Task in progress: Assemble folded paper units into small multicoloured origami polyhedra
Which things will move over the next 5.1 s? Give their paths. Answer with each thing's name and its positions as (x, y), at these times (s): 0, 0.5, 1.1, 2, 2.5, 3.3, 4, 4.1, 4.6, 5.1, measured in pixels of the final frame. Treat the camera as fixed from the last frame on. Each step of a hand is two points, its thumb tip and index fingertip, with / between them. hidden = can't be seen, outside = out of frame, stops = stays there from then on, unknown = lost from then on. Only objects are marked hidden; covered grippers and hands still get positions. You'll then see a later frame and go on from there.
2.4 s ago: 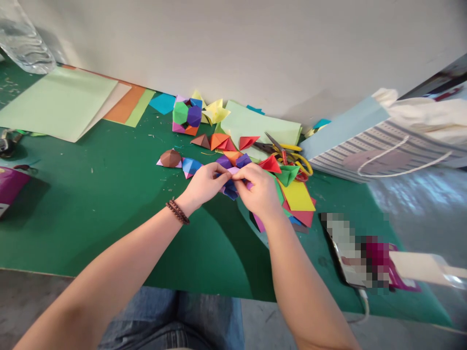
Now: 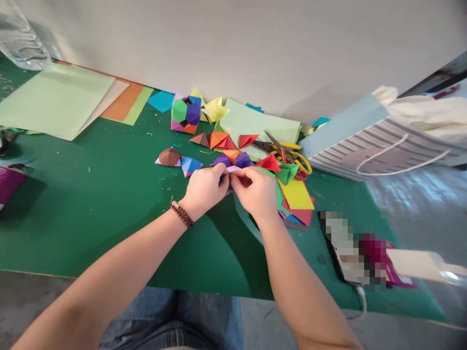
right hand: (233, 176)/(230, 179) (237, 173)/(231, 174) (233, 176)/(227, 179) (234, 173)/(230, 169) (238, 171)/(238, 162) (232, 172)/(231, 170) (231, 178)/(229, 177) (231, 179)/(228, 179) (230, 176)/(225, 177) (230, 173)/(226, 176)

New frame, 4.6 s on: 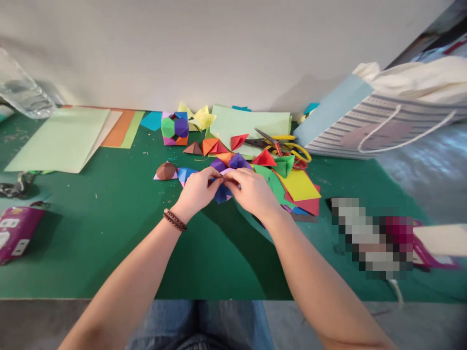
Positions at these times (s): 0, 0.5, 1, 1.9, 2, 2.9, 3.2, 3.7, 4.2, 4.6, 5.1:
lavender and blue origami piece: (223, 186) (221, 186) (224, 181) (224, 185) (224, 185) (224, 185) (223, 186) (219, 183) (222, 181) (225, 180) (226, 177)
left hand: (220, 181)/(222, 181) (219, 179)/(219, 182) (219, 174)/(220, 176) (219, 176)/(220, 179) (218, 177)/(220, 179) (220, 176)/(220, 179) (217, 176)/(217, 181) (215, 175)/(214, 177) (215, 177)/(215, 185) (222, 171)/(221, 176) (223, 174)/(225, 172)
right hand: (225, 181)/(221, 182) (225, 178)/(221, 181) (225, 173)/(220, 173) (227, 175)/(220, 176) (227, 176)/(220, 177) (229, 173)/(226, 176) (226, 174)/(223, 177) (224, 176)/(215, 178) (224, 181)/(218, 186) (233, 172)/(225, 169) (231, 172)/(229, 172)

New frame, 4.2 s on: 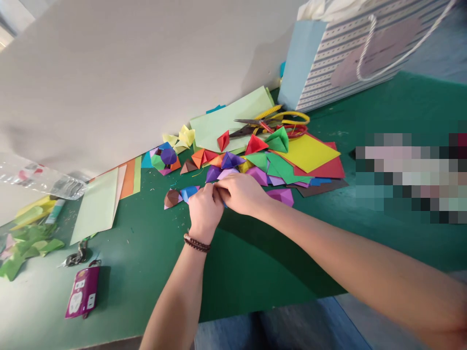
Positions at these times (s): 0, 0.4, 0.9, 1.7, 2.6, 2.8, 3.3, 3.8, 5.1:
lavender and blue origami piece: (218, 192) (217, 190) (210, 193) (211, 204) (208, 200) (202, 205) (197, 199) (195, 197) (200, 224)
left hand: (213, 190)/(217, 195) (214, 183)/(217, 187) (216, 185)/(219, 181) (216, 194)/(225, 196) (216, 194)/(224, 190) (213, 186)/(219, 181) (205, 185)/(206, 180) (201, 190)/(194, 173) (168, 205)/(168, 195)
right hand: (221, 190)/(219, 196) (225, 178)/(218, 178) (223, 180)/(223, 179) (220, 191)/(217, 190) (220, 191)/(222, 195) (218, 183)/(219, 184) (223, 182)/(224, 185) (222, 176)/(220, 166) (209, 204)/(202, 204)

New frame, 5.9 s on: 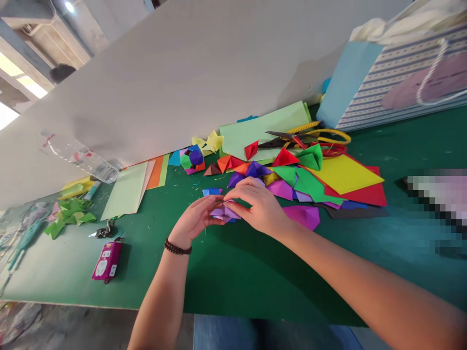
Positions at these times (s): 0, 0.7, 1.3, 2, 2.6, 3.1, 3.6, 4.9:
brown and lavender origami piece: (225, 207) (229, 206) (228, 211) (228, 193) (230, 205) (232, 209) (226, 206) (231, 201)
left hand: (216, 198)/(226, 199) (218, 205)/(221, 209) (220, 205)/(224, 211) (226, 199)/(231, 197) (223, 205)/(230, 206) (224, 203)/(231, 205) (220, 201)/(225, 209) (223, 202)/(228, 206)
right hand: (226, 202)/(224, 203) (226, 199)/(223, 194) (229, 201)/(232, 210) (236, 185)/(240, 186) (229, 199)/(225, 200) (231, 197)/(232, 203) (228, 201)/(226, 205) (232, 194)/(227, 195)

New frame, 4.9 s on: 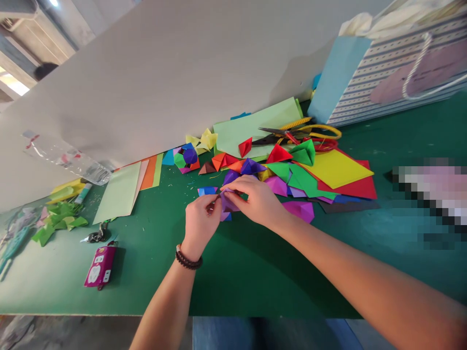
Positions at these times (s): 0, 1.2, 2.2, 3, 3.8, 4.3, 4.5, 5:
lavender and blue origami piece: (225, 215) hidden (218, 211) (194, 203) stops
brown and lavender origami piece: (227, 200) (228, 213) (188, 195) (191, 197) (185, 195) stops
blue and magenta origami piece: (207, 192) (207, 192) (207, 192) (198, 200) (213, 208) (214, 216) (219, 215) (218, 219)
left hand: (219, 201)/(224, 205) (217, 205)/(225, 206) (182, 204)/(186, 196) (180, 196)/(181, 188) (206, 201)/(208, 195) (218, 208)/(223, 204) (221, 208)/(227, 204) (220, 208)/(227, 206)
right hand: (228, 192)/(222, 194) (223, 202)/(225, 211) (220, 216)/(219, 208) (208, 200)/(198, 186) (225, 198)/(223, 199) (226, 203)/(222, 200) (229, 201)/(227, 200) (228, 206)/(230, 205)

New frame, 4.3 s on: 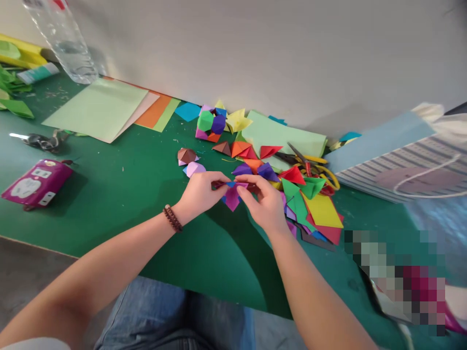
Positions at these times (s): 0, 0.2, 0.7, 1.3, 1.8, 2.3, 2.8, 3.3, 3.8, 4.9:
blue and magenta origami piece: (233, 193) (235, 195) (231, 197) (229, 199) (229, 181) (240, 180) (236, 192) (233, 198) (230, 199) (242, 180)
left hand: (226, 186)/(232, 186) (228, 189)/(236, 188) (226, 188)/(232, 190) (220, 191)/(225, 197) (230, 181)/(234, 171) (233, 181)/(234, 176) (232, 184)/(233, 183) (227, 186)/(232, 188) (228, 188)/(231, 191) (235, 177)/(239, 174)
right hand: (241, 187)/(236, 181) (242, 186)/(238, 184) (236, 190)/(236, 190) (232, 190)/(234, 199) (240, 181)/(239, 185) (245, 180)/(247, 178) (242, 184)/(241, 182) (238, 189)/(234, 188) (236, 190)/(231, 191) (252, 179)/(248, 181)

